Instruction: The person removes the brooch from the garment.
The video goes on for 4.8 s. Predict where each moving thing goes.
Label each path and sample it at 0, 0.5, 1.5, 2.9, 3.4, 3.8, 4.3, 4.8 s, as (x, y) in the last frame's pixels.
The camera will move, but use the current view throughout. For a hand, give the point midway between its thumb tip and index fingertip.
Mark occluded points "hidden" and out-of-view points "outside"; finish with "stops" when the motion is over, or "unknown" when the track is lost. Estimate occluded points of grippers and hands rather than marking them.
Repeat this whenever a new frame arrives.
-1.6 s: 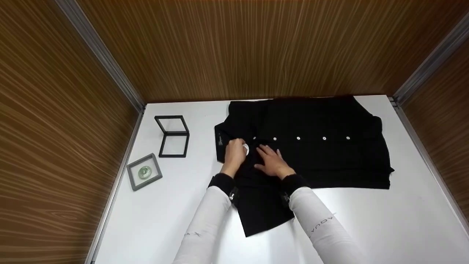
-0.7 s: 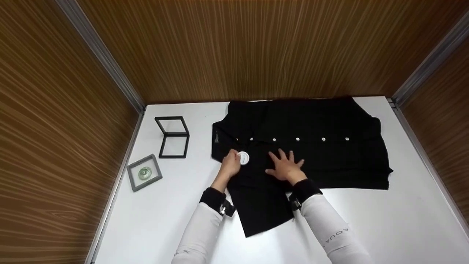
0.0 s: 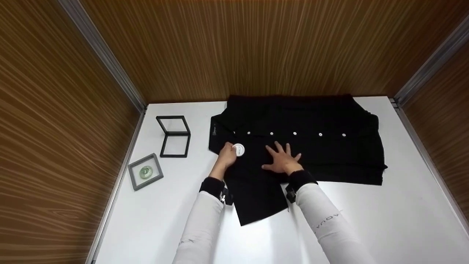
round red and green brooch: (238, 150) (237, 149) (250, 145) (253, 145) (254, 147) stops
left hand: (238, 146) (238, 146) (251, 140) (253, 141) (254, 142) stops

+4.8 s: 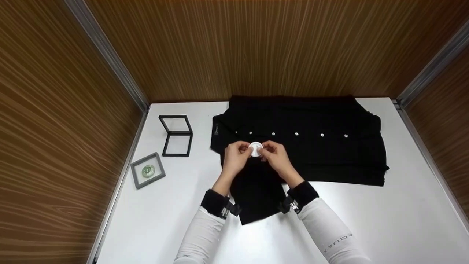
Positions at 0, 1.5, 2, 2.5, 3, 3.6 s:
round red and green brooch: (256, 149) (246, 151) (229, 150) (210, 150) (188, 152) (176, 147)
left hand: (255, 145) (246, 148) (229, 148) (210, 149) (188, 151) (178, 148)
right hand: (262, 148) (264, 150) (275, 152) (291, 154) (302, 159) (302, 159)

